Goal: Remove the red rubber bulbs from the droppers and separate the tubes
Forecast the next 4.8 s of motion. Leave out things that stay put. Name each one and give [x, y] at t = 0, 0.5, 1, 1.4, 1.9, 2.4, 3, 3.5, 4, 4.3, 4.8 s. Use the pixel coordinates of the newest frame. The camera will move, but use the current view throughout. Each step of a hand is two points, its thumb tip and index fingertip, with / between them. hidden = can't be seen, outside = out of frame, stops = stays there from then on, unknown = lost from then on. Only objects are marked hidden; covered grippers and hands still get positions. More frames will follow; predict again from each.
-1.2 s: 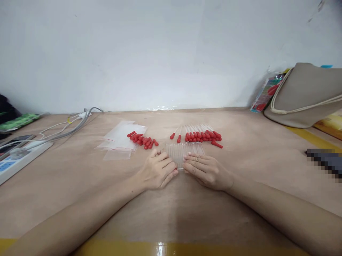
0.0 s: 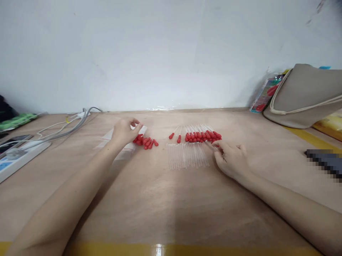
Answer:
red rubber bulb: [171, 135] [169, 136] [167, 136] [168, 161] [173, 161] [175, 168] [128, 128] hidden hidden hidden hidden
clear dropper tube: [177, 129] [178, 131] [178, 132] [182, 160] [182, 162] [182, 167] [217, 148] [214, 150] hidden hidden hidden
red rubber bulb: [179, 139] [179, 139] [179, 139] [179, 139] [179, 139] [179, 139] [179, 139] [179, 139] [179, 139] [180, 141] [167, 147]
clear dropper tube: [181, 130] [181, 130] [181, 130] [181, 130] [181, 130] [181, 130] [181, 130] [181, 130] [181, 130] [180, 134] [179, 140]
left hand: [142, 125]/[141, 125] [173, 133]/[170, 136] [169, 137]/[167, 137] [167, 162]/[169, 159] [176, 164]/[178, 158] [177, 167]/[174, 166] [135, 128]/[135, 127] [133, 127]/[131, 131] [176, 131]/[172, 133] [182, 126]/[180, 121] [166, 146]/[165, 144]
right hand: [219, 151]/[213, 147] [212, 151]/[206, 149] [212, 145]/[210, 139] [191, 163]/[185, 153] [184, 164]/[179, 158] [189, 170]/[182, 167] [221, 153]/[216, 145] [217, 151]/[214, 151] [210, 154]/[208, 151] [215, 151]/[211, 152] [218, 151]/[218, 140]

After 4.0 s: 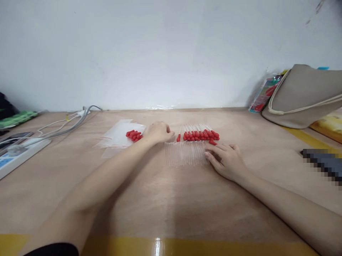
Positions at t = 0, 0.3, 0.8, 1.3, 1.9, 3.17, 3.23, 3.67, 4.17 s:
red rubber bulb: [178, 138] [178, 140] [164, 145] [171, 164] [179, 168] hidden hidden hidden hidden
clear dropper tube: [181, 129] [179, 133] [177, 139] [182, 164] [183, 168] [216, 145] [215, 145] [212, 150] hidden
left hand: [174, 131]/[171, 132] [180, 126]/[178, 121] [164, 145]/[163, 143] [171, 167]/[173, 164] [180, 170]/[180, 168] unknown
right hand: [208, 153]/[206, 150] [212, 150]/[208, 151] [215, 150]/[216, 139] [186, 167]/[181, 158] [188, 171]/[182, 169] [220, 148]/[217, 144] [219, 149]/[216, 146] [214, 151]/[210, 149] [210, 151]/[208, 149]

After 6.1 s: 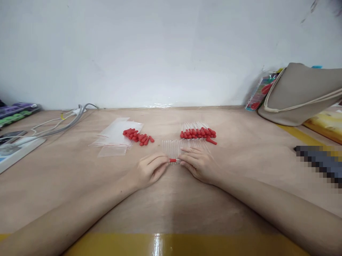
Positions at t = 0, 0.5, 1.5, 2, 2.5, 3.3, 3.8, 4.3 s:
red rubber bulb: [173, 161] [175, 163] [142, 128] [124, 123] hidden hidden hidden hidden
clear dropper tube: [181, 161] [180, 163] [210, 141] [205, 146] hidden hidden hidden hidden
red rubber bulb: [182, 135] [182, 135] [182, 135] [182, 135] [182, 135] [177, 127] [164, 155] [170, 159]
clear dropper tube: hidden hidden hidden hidden hidden hidden [178, 149] [181, 160]
left hand: [167, 166]/[171, 161] [176, 166]/[173, 165] [143, 130]/[146, 129] [128, 125]/[125, 123] [146, 123]/[145, 123] [178, 128]/[179, 129] [157, 158]/[162, 154] [166, 164]/[171, 158]
right hand: [182, 163]/[178, 159] [184, 165]/[178, 164] [215, 147]/[210, 141] [206, 147]/[204, 146] [200, 152]/[202, 147] [206, 148]/[205, 145] [195, 155]/[192, 138] [184, 162]/[178, 156]

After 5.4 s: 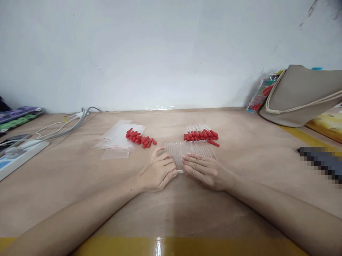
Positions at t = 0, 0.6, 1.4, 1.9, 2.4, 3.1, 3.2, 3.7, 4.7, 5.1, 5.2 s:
red rubber bulb: [176, 171] [174, 173] [129, 127] hidden hidden hidden hidden hidden hidden hidden hidden
clear dropper tube: [182, 171] [182, 174] [178, 150] hidden hidden hidden hidden hidden hidden hidden hidden
red rubber bulb: [185, 137] [185, 137] [185, 137] [185, 137] [185, 137] [186, 138] [185, 138] [165, 156] [176, 167] [171, 168] [161, 164]
clear dropper tube: hidden hidden hidden hidden hidden hidden hidden [180, 150] [181, 167] [184, 167] [190, 160]
left hand: [177, 170]/[173, 174] [174, 174]/[172, 178] [133, 128]/[129, 126] [137, 123]/[134, 124] [172, 130]/[173, 131] [189, 133]/[184, 138] [187, 130]/[183, 137] [163, 159]/[160, 159] [177, 167]/[177, 167] [169, 168]/[168, 169] [162, 160]/[163, 162]
right hand: [191, 173]/[182, 169] [198, 174]/[186, 170] [181, 151]/[181, 156] [170, 162]/[175, 160] [168, 167]/[174, 156] [192, 162]/[191, 162] [193, 161]/[192, 161] [192, 162]/[189, 144] [188, 170]/[179, 165] [196, 170]/[186, 166] [198, 166]/[190, 160]

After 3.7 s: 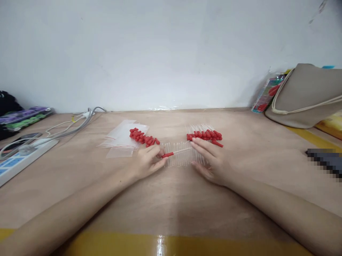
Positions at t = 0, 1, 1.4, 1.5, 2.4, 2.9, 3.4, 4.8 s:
red rubber bulb: [168, 155] [179, 166] [173, 167] [164, 163] [134, 125] hidden hidden hidden
clear dropper tube: [183, 150] [184, 167] [187, 166] [193, 160] [173, 152] hidden hidden hidden
red rubber bulb: hidden hidden hidden hidden hidden hidden [190, 137] [173, 162]
left hand: [166, 158]/[163, 158] [179, 167]/[179, 166] [172, 167]/[171, 168] [165, 160]/[165, 161] [139, 128]/[139, 126] [135, 123]/[134, 123] [177, 135]/[174, 134] [168, 165]/[170, 163]
right hand: [195, 162]/[191, 144] [190, 170]/[181, 165] [198, 170]/[189, 165] [201, 166]/[193, 160] [170, 156]/[172, 156] [166, 164]/[172, 158] [189, 164]/[190, 163] [188, 166]/[182, 158]

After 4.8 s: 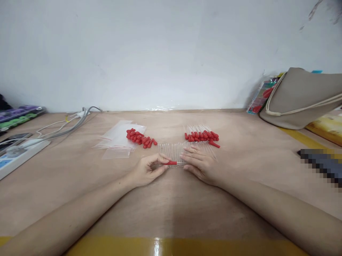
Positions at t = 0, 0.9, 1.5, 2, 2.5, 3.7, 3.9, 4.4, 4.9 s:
red rubber bulb: [171, 163] [163, 165] [129, 125] hidden hidden hidden hidden hidden hidden
clear dropper tube: [182, 164] [190, 158] [192, 149] hidden hidden hidden hidden hidden hidden
red rubber bulb: [186, 136] [186, 136] [186, 136] [186, 136] [186, 136] [167, 153] [169, 155] [175, 159] [174, 164]
clear dropper tube: hidden hidden hidden [185, 129] [185, 129] [181, 153] [183, 155] [181, 159] [180, 164]
left hand: [166, 166]/[168, 164] [165, 162]/[164, 166] [139, 126]/[135, 123] [150, 130]/[143, 134] unknown
right hand: [186, 167]/[180, 159] [197, 163]/[190, 159] [196, 152]/[192, 151] [185, 160]/[189, 154] [187, 159]/[189, 153] [189, 160]/[187, 144] [187, 160]/[181, 150] [186, 162]/[178, 158] [188, 166]/[180, 164]

